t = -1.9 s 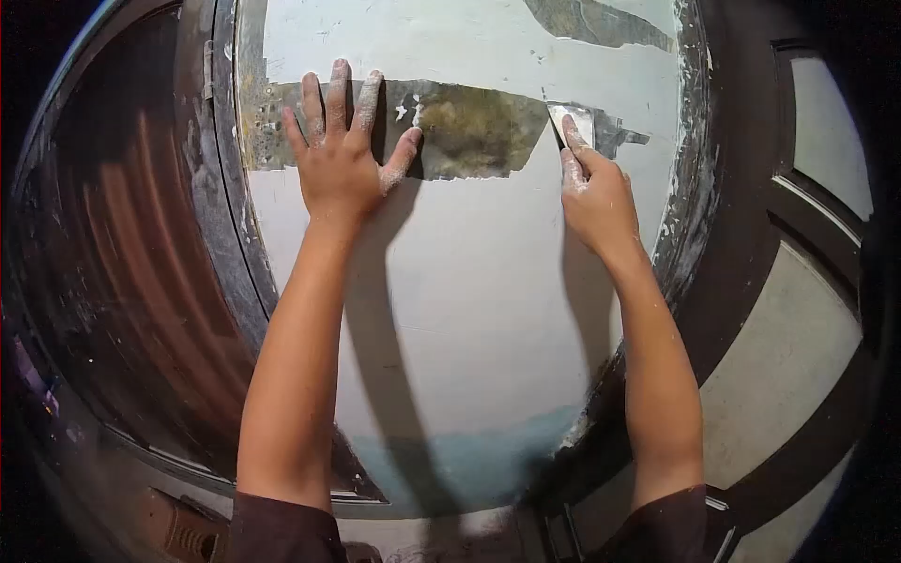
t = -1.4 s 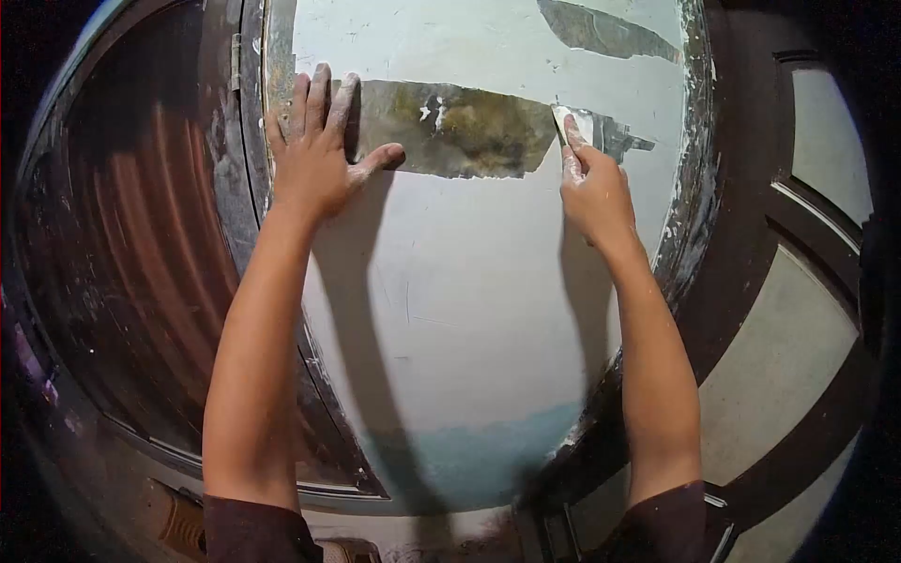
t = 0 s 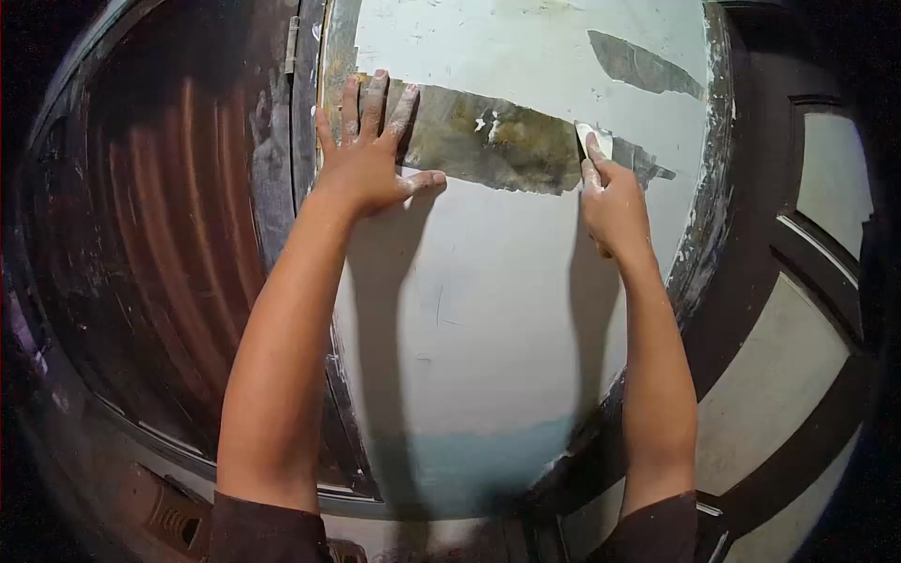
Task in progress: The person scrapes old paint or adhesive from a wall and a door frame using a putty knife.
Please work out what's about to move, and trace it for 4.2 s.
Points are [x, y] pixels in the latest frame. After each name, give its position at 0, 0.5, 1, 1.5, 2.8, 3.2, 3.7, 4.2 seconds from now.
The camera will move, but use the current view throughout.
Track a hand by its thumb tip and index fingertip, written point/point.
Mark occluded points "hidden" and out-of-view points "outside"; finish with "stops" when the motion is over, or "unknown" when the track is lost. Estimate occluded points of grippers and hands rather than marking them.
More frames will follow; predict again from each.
metal putty knife: [595, 151] [590, 154] [584, 148] [571, 148] [551, 140] [545, 139] [535, 139] [522, 130]
right hand: [588, 169]/[585, 158] [581, 172]/[579, 160] [573, 168]/[569, 171] [560, 165]/[554, 171] [541, 156]/[536, 168] [534, 159]/[529, 170] [522, 156]/[517, 166] [511, 145]/[505, 160]

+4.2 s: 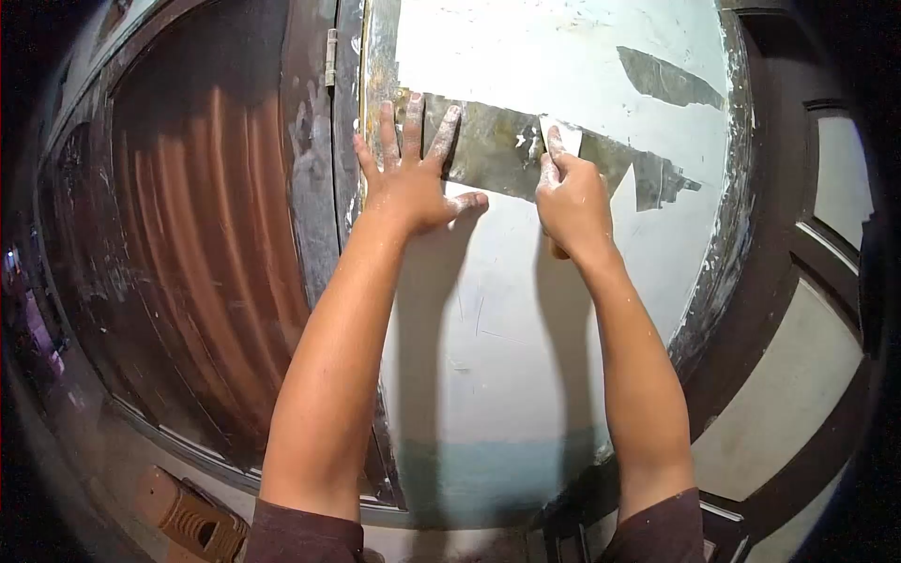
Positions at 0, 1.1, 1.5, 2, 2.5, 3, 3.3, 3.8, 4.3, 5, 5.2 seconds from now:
metal putty knife: [560, 146] [543, 144] [538, 143] [538, 141] [529, 141] [528, 139] [580, 165] [653, 181] [669, 182] [686, 198] [686, 199]
right hand: [550, 161]/[544, 176] [530, 159]/[524, 171] [526, 164]/[520, 168] [526, 164]/[518, 170] [519, 164]/[513, 173] [513, 164]/[506, 164] [567, 186]/[560, 186] [651, 195]/[647, 189] [665, 203]/[658, 202] [683, 220]/[677, 212] [682, 222]/[675, 213]

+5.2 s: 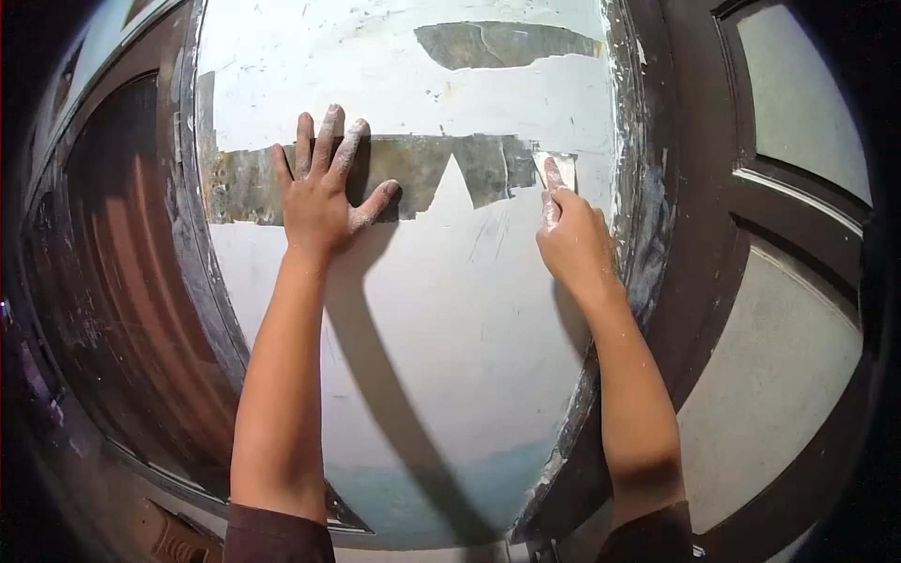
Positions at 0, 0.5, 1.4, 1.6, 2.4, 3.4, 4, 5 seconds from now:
right hand: [551, 207]/[549, 198] [557, 206]/[554, 199] [563, 201]/[560, 201] [564, 202]/[563, 202] [562, 201]/[562, 203] [544, 201]/[541, 195] [572, 202]/[574, 199] [568, 203]/[569, 199]

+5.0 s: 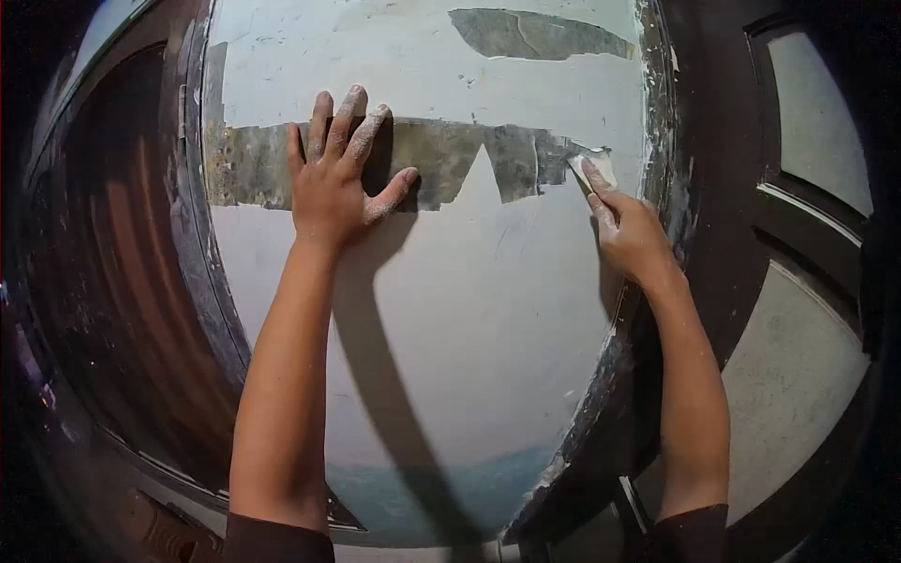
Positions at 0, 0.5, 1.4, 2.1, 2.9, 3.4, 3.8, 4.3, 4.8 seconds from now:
metal putty knife: [594, 176] [590, 177] [588, 178] [585, 177] [581, 169] [598, 159] [595, 136] [596, 131] [595, 109]
right hand: [597, 204]/[596, 200] [593, 204]/[591, 203] [594, 207]/[588, 196] [587, 202]/[588, 200] [575, 190]/[573, 195] [591, 180]/[592, 180] [592, 167]/[588, 159] [594, 165]/[584, 144] [594, 146]/[587, 130]

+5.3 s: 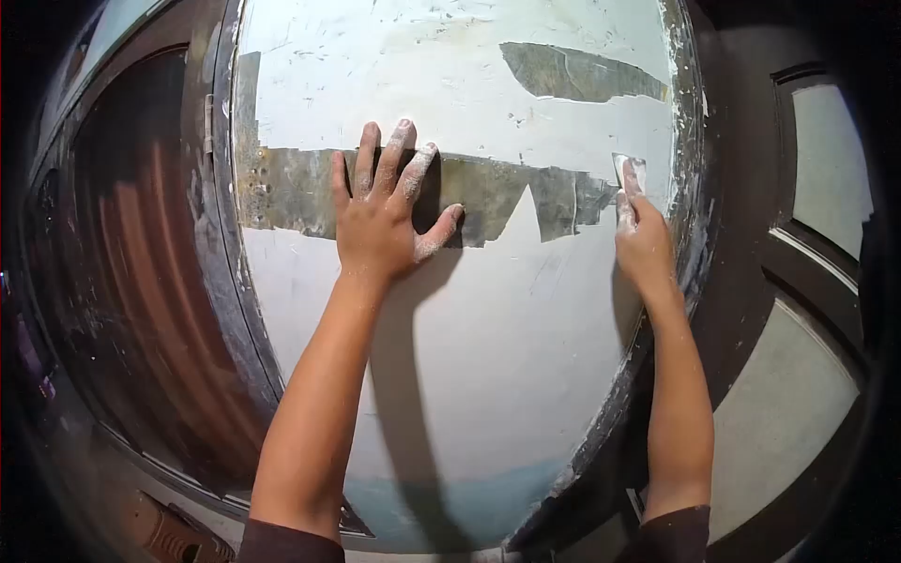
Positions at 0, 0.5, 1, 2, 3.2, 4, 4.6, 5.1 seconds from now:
metal putty knife: [629, 179] [633, 147] [634, 130] [612, 158] [574, 178] [556, 163] [553, 152] [552, 125]
right hand: [622, 196]/[621, 195] [625, 182]/[623, 164] [627, 156]/[626, 145] [602, 184]/[603, 176] [567, 203]/[564, 185] [545, 190]/[543, 177] [541, 194]/[538, 176] [540, 157]/[539, 142]

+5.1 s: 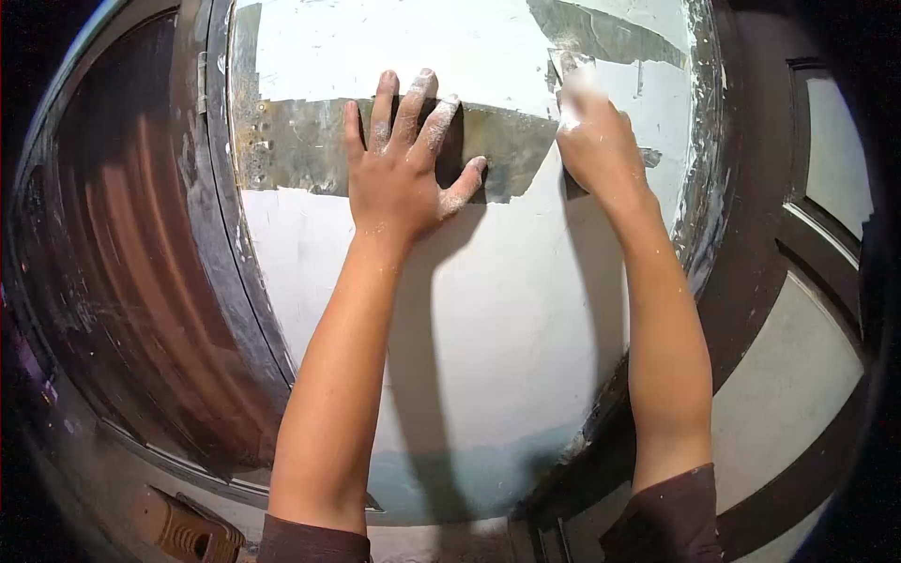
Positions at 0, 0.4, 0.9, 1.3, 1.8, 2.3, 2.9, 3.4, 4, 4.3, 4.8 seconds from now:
metal putty knife: [579, 82] [571, 77] [574, 77] [578, 78] [591, 115] [598, 135] [644, 115] [663, 140] [671, 128] [673, 123] [680, 111]
right hand: [568, 113]/[563, 98] [571, 119]/[561, 99] [569, 99]/[565, 88] [569, 102]/[563, 92] [581, 138]/[574, 129] [588, 153]/[587, 125] [643, 146]/[653, 123] [665, 173]/[664, 157] [670, 170]/[661, 164] [678, 164]/[667, 153] [689, 149]/[682, 111]

